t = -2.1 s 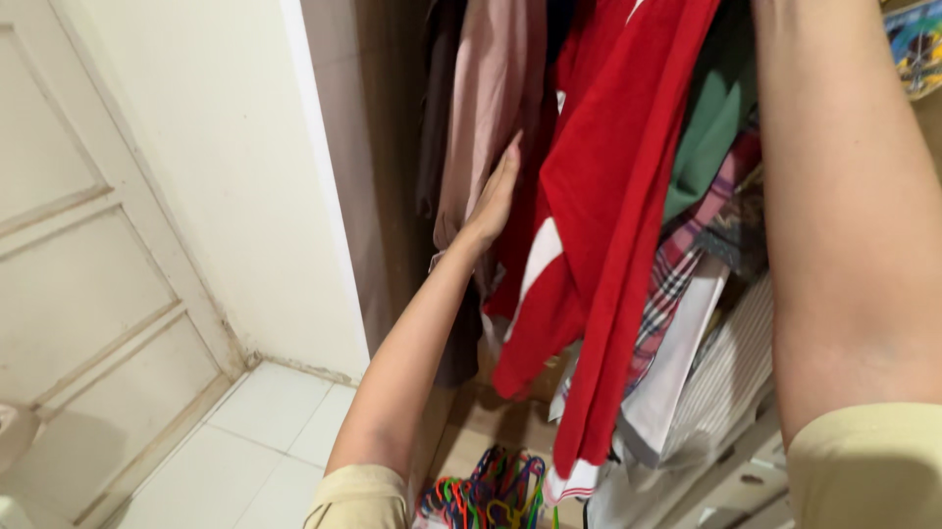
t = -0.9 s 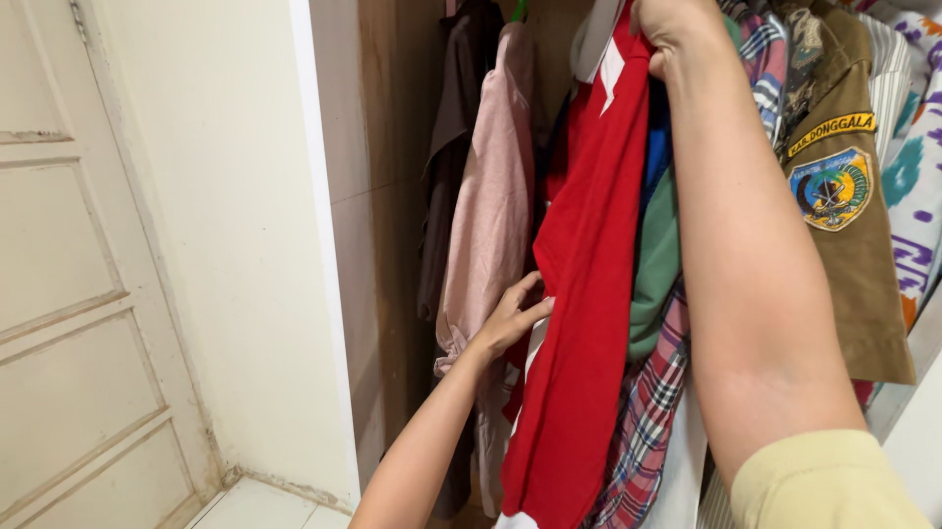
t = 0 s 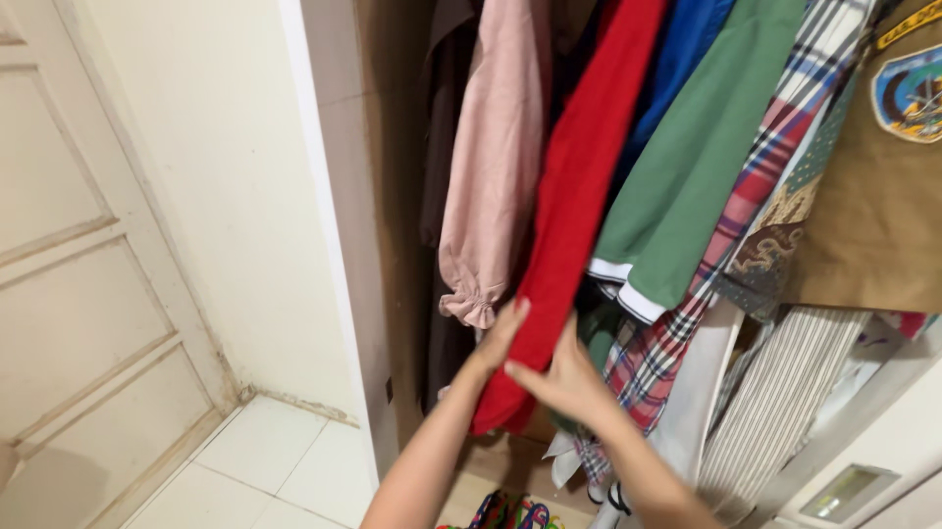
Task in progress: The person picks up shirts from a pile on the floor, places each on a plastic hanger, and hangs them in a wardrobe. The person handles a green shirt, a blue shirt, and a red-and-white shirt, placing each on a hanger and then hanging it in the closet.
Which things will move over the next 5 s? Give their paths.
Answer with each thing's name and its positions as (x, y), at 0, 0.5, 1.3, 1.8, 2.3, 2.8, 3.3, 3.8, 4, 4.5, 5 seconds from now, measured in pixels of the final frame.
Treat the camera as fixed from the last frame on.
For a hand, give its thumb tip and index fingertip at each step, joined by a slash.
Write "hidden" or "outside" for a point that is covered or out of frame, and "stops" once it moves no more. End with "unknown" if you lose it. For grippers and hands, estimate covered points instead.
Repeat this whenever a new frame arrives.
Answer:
red-and-white shirt on a hanger: (574, 198) (605, 248) (605, 248) hidden hidden hidden hidden hidden hidden hidden hidden
left hand: (524, 303)/(543, 296) outside outside outside outside outside outside outside outside outside outside
right hand: (510, 368)/(545, 295) outside outside outside outside outside outside outside outside outside outside

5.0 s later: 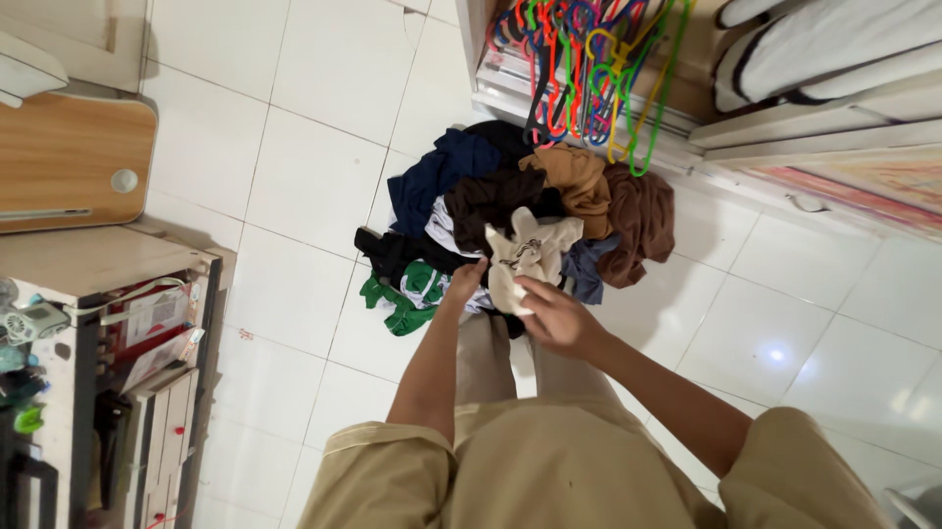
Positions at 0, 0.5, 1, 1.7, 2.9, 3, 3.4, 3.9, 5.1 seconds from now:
cream shirt with dark brown collar: (530, 257) (505, 296) (513, 238) (534, 272) (463, 208) (459, 217) (505, 228) (482, 226) (507, 253)
left hand: (487, 255)/(485, 269) (476, 225)/(477, 213) (503, 320)/(514, 302) (529, 289)/(482, 249) (389, 219)/(326, 159) (354, 221)/(299, 180) (433, 200)/(403, 176) (307, 204)/(258, 168) (533, 276)/(474, 223)
right hand: (526, 320)/(527, 313) (554, 415)/(559, 408) (566, 225)/(615, 149) (547, 214)/(520, 211) (540, 149)/(541, 138) (563, 132)/(564, 126) (545, 200)/(558, 197) (627, 108)/(642, 113) (565, 161)/(551, 170)

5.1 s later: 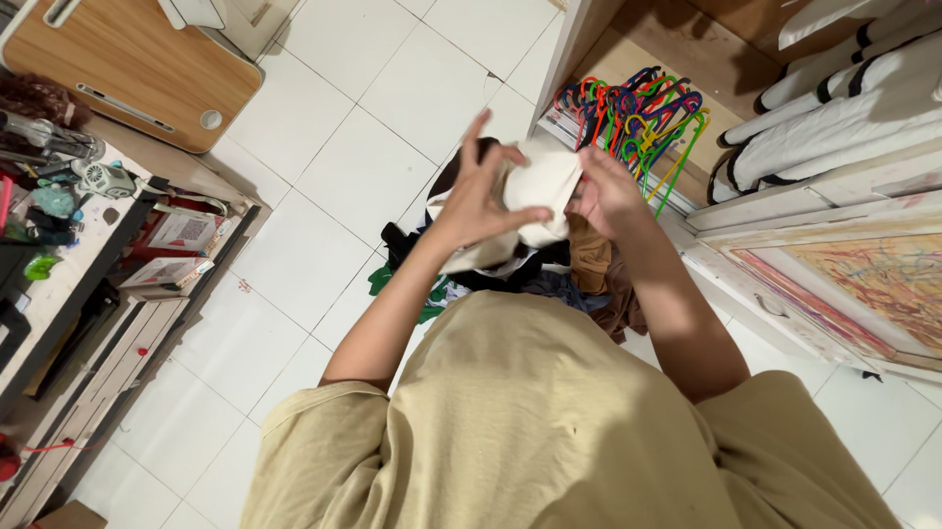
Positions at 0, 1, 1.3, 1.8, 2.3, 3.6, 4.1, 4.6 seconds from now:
cream shirt with dark brown collar: (523, 206) (541, 197) (538, 198) (530, 203) (514, 215) (537, 209) (540, 220) (544, 204)
left hand: (540, 210)/(512, 157) (516, 185)/(521, 187) (527, 191)/(530, 188) (517, 180)/(529, 184) (490, 183)/(505, 189) (528, 187)/(525, 200) (498, 166)/(510, 155) (513, 186)/(496, 152)
right hand: (586, 157)/(574, 162) (587, 164)/(574, 153) (582, 169)/(579, 154) (560, 185)/(563, 166) (607, 154)/(602, 145) (581, 167)/(579, 170) (581, 173)/(617, 134) (587, 137)/(576, 128)

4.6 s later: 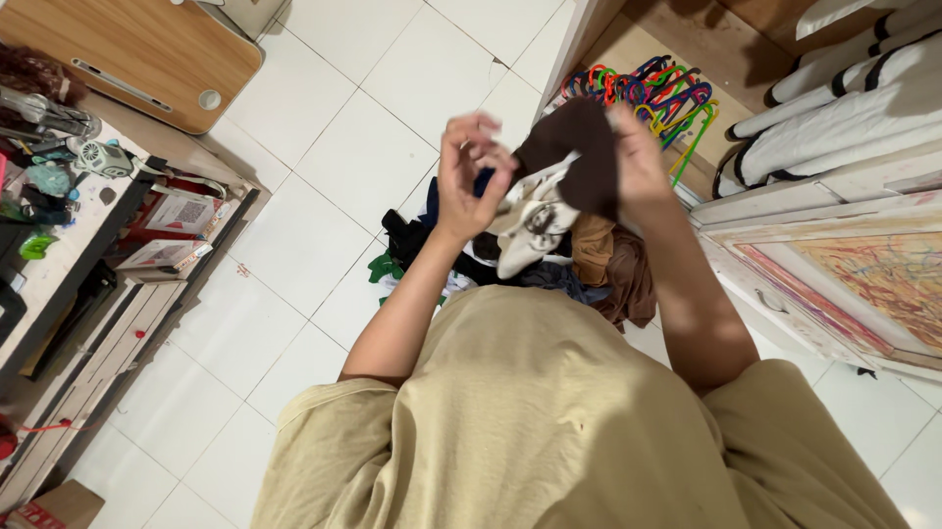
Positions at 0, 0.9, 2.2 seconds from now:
cream shirt with dark brown collar: (548, 198) (515, 206) (481, 273)
left hand: (517, 180)/(500, 145) (524, 153)/(536, 146) (541, 357)/(510, 315)
right hand: (594, 131)/(583, 121) (575, 165)/(578, 142) (505, 251)/(495, 225)

